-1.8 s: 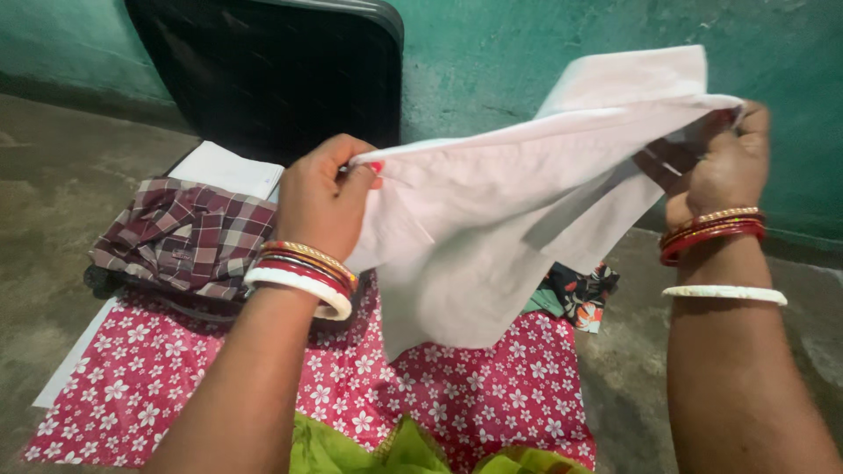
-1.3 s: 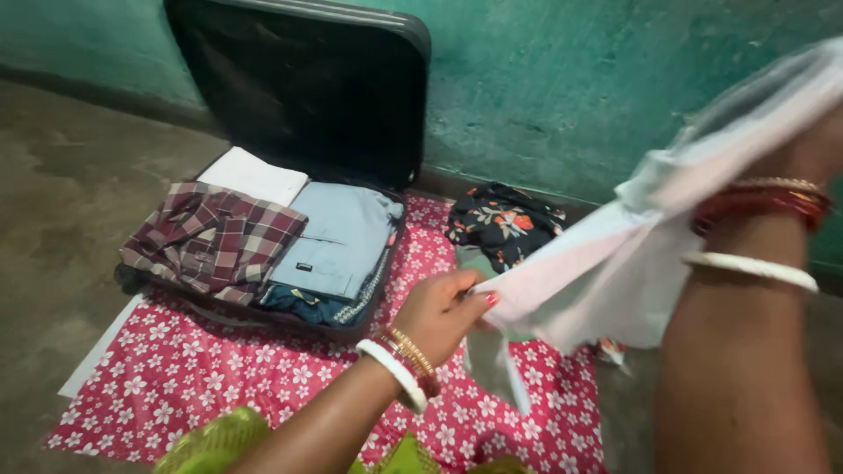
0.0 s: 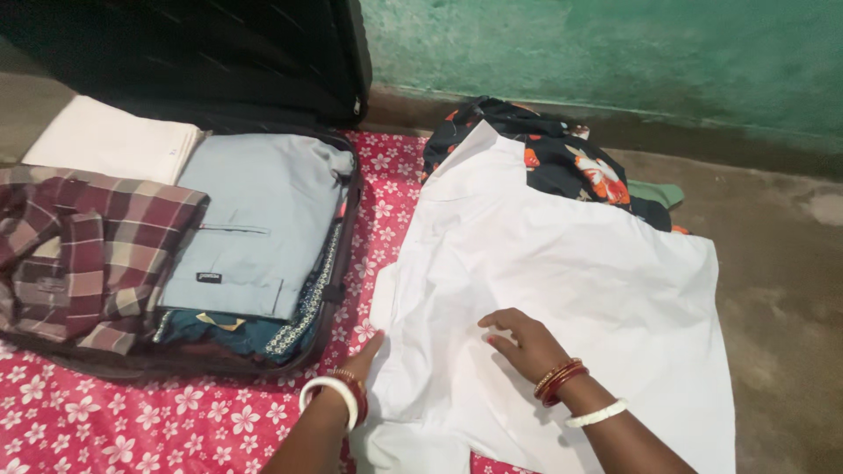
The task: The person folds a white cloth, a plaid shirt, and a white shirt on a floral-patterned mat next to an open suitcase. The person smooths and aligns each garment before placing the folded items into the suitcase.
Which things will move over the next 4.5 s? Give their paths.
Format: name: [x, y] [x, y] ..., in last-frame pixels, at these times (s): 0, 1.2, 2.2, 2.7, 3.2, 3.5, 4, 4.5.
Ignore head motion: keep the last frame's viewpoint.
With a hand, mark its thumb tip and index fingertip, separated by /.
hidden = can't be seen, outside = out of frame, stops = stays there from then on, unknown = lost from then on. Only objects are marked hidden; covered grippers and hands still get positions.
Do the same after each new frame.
white shirt: [553, 309] [545, 310] [553, 305] [523, 345] [520, 345] [523, 338] [519, 331] [520, 332]
left hand: [376, 333]/[377, 360] [399, 392]/[385, 377] [419, 319]/[402, 280] [379, 442]/[363, 426] [411, 387]/[399, 384] [389, 351]/[382, 340] [379, 394]/[354, 355] [361, 404]/[352, 379]
right hand: [488, 338]/[483, 325] [498, 383]/[488, 361] [515, 394]/[520, 365] [545, 423]/[536, 413] [487, 387]/[494, 387] [497, 323]/[496, 312] [524, 415]/[519, 367] [577, 389]/[560, 373]

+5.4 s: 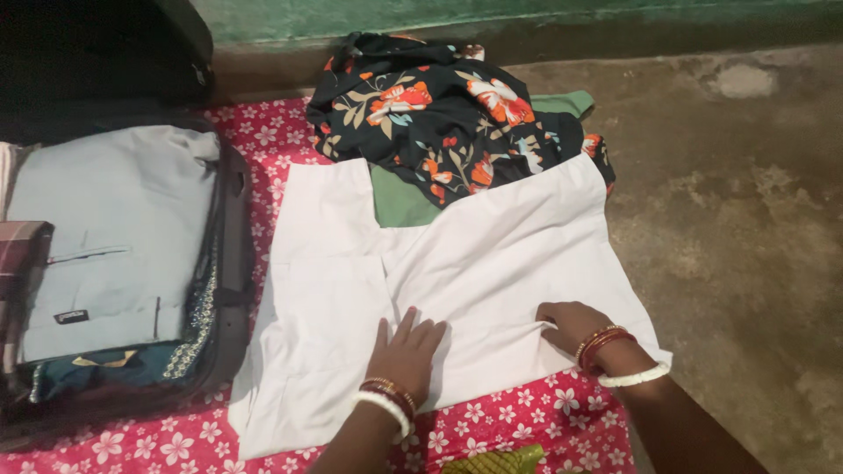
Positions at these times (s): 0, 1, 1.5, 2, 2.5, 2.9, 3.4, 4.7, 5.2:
white shirt: [448, 303] [440, 303] [432, 307] [439, 311] [437, 311] [433, 306] [438, 303] [446, 326] [452, 326]
left hand: [416, 357]/[438, 318] [433, 385]/[425, 331] [354, 392]/[352, 385] [346, 404]/[348, 396] [293, 368]/[301, 364] [311, 388]/[262, 345] [301, 382]/[277, 346] [318, 308]/[322, 299] [318, 287]/[288, 270]
right hand: [552, 334]/[543, 321] [547, 315]/[547, 297] [391, 302]/[382, 284] [368, 282]/[371, 261] [396, 418]/[380, 417] [406, 334]/[397, 324] [394, 347]/[396, 334] [406, 278]/[398, 268] [427, 253]/[418, 252]

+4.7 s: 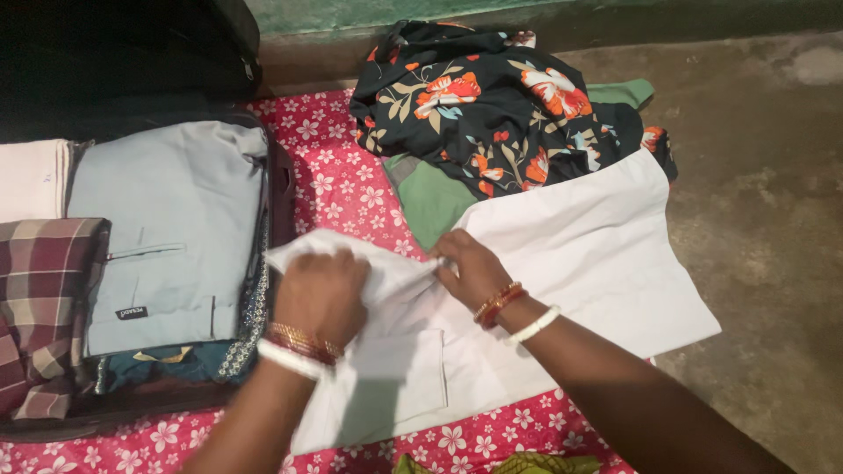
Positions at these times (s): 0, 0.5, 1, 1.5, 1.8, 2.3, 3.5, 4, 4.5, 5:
white shirt: [487, 323] [492, 321] [487, 314] [490, 313] [488, 309] [487, 296] [493, 298] [493, 310] [492, 311] [489, 323]
left hand: [356, 301]/[359, 292] [353, 278]/[323, 261] [329, 276]/[318, 257] [341, 282]/[308, 247] [372, 272]/[361, 228] [352, 254]/[355, 226] [387, 277]/[406, 241] [429, 319]/[418, 281] [397, 278]/[395, 261] [389, 308]/[375, 284]
right hand: [443, 271]/[436, 260] [466, 245]/[456, 244] [485, 231]/[488, 231] [522, 242]/[517, 229] [516, 241]/[504, 220] [521, 211]/[503, 196] [572, 208]/[561, 202] [638, 269]/[625, 249] [533, 248]/[524, 235] [463, 275]/[451, 265]

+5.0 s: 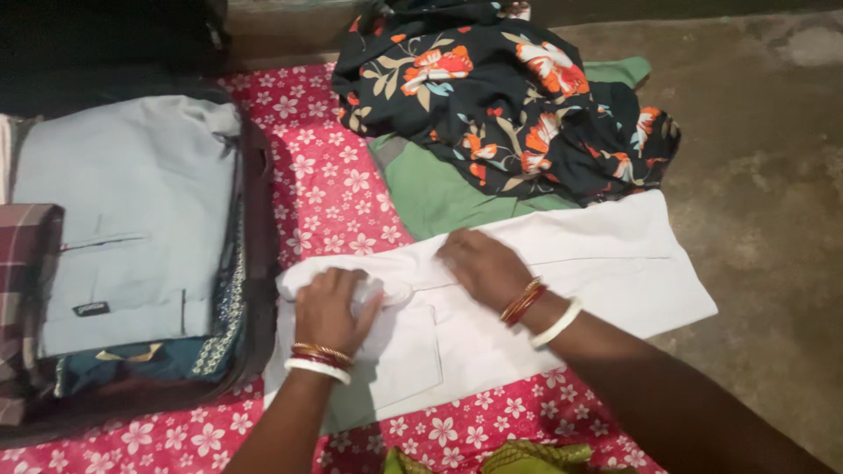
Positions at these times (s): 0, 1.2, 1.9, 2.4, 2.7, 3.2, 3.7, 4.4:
left hand: [376, 302]/[361, 277] [329, 352]/[330, 333] [333, 340]/[310, 297] [423, 341]/[407, 290] [445, 306]/[443, 267] [436, 291]/[442, 279] [468, 308]/[468, 274] [493, 315]/[489, 272]
right hand: [453, 266]/[440, 256] [404, 334]/[394, 305] [413, 309]/[409, 279] [459, 292]/[450, 267] [525, 272]/[520, 248] [563, 256]/[545, 252] [602, 264]/[585, 254] [614, 237]/[662, 210]

